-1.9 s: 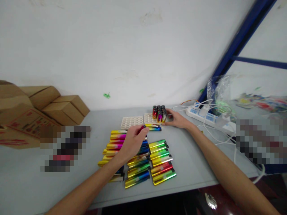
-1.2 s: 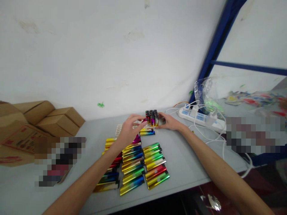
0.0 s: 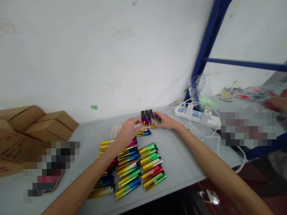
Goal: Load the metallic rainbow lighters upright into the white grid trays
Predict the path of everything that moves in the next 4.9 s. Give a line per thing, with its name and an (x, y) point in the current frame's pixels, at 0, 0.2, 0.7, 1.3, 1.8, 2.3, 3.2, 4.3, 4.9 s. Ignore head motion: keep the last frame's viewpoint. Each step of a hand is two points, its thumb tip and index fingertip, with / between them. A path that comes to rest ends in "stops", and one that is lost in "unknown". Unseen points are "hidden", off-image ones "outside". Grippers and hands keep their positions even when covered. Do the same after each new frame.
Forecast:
blue and gold lighter: (144, 134) (144, 134) (150, 134) (135, 134) (133, 138) (133, 137) (133, 125) (144, 121) (145, 122)
left hand: (144, 126)/(143, 124) (145, 136)/(146, 133) (151, 135)/(152, 134) (141, 133)/(141, 140) (134, 130)/(136, 142) (134, 129)/(136, 142) (140, 125)/(141, 123) (148, 123)/(143, 122) (124, 129)/(125, 125)

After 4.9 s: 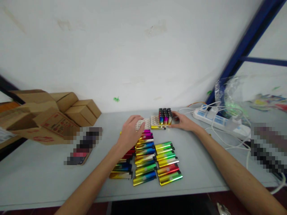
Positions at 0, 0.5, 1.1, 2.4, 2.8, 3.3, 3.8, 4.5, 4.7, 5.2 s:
green and gold lighter: (163, 145) (163, 145) (164, 144) (154, 129) (153, 130) (154, 130) (151, 116) (157, 113) stops
left hand: (143, 123)/(143, 119) (115, 133)/(110, 125) (164, 146)/(164, 143) (163, 126)/(153, 135) (160, 128)/(154, 136) (160, 128)/(154, 136) (157, 118)/(156, 120) (158, 112)/(157, 110) (159, 113)/(158, 112) (158, 126)/(159, 126)

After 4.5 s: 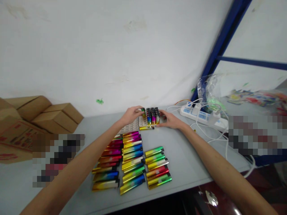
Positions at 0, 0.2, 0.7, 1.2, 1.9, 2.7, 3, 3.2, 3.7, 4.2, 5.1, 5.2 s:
silver and gold lighter: (147, 128) (147, 128) (147, 128) (153, 131) (139, 129) (134, 133) (134, 133) (136, 133) (137, 122) (136, 119) (142, 114) (143, 114)
left hand: (145, 113)/(145, 111) (146, 114)/(146, 112) (146, 128)/(147, 127) (153, 133)/(154, 132) (140, 119)/(145, 131) (137, 123)/(139, 135) (139, 126)/(139, 135) (139, 125)/(139, 135) (138, 118)/(141, 118) (140, 115)/(141, 116) (146, 114)/(141, 109) (146, 114)/(142, 110)

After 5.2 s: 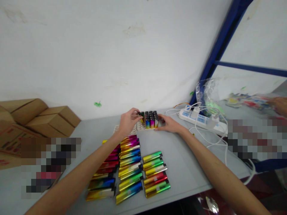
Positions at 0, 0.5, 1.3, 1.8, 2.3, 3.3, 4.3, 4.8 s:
green and gold lighter: (152, 156) (152, 156) (158, 157) (161, 145) (154, 140) (138, 127) (132, 133) (132, 128)
green and gold lighter: (153, 164) (153, 164) (159, 163) (164, 153) (159, 151) (149, 145) stops
silver and gold lighter: (156, 170) (156, 170) (160, 169) (160, 152) (160, 138) (157, 148) stops
red and gold lighter: (156, 179) (156, 179) (163, 182) (167, 161) (160, 149) (158, 154) stops
green and gold lighter: (158, 189) (158, 189) (160, 190) (167, 165) (161, 159) stops
left hand: (145, 118)/(140, 113) (146, 118)/(144, 114) (164, 175)/(164, 151) (172, 170)/(170, 148) (163, 144)/(166, 135) (144, 126)/(142, 131) (138, 130)/(133, 140) (139, 126)/(136, 130)

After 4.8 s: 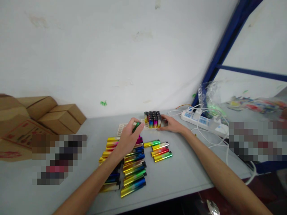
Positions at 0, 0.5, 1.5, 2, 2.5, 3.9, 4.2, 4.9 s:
green and gold lighter: (136, 126) (145, 117) (146, 119) (146, 119) (146, 119) (146, 119) (146, 119) hidden
green and gold lighter: (152, 143) (152, 143) (153, 142) (155, 134) (145, 132) (141, 129) (139, 123) (146, 120)
left hand: (143, 124)/(140, 128) (148, 117)/(146, 115) (152, 139)/(151, 138) (155, 136)/(159, 133) (146, 125)/(147, 136) (141, 119)/(147, 129) (141, 118)/(144, 118) (150, 122)/(147, 119)

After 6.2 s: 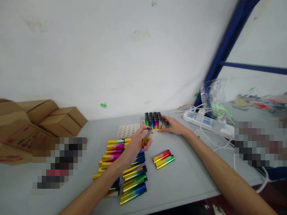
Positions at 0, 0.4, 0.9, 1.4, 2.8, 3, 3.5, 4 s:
silver and gold lighter: (146, 136) (134, 135) (135, 136) (135, 134) (144, 119) (143, 119) (146, 124) (146, 124)
red and gold lighter: (162, 156) (162, 156) (162, 156) (162, 156) (162, 156) (162, 156) (164, 155) (158, 140)
left hand: (149, 128)/(153, 134) (136, 128)/(134, 143) (136, 126)/(134, 143) (136, 123)/(141, 135) (155, 128)/(145, 120) (154, 127)/(144, 120) (168, 159)/(166, 149) (161, 142)/(161, 142)

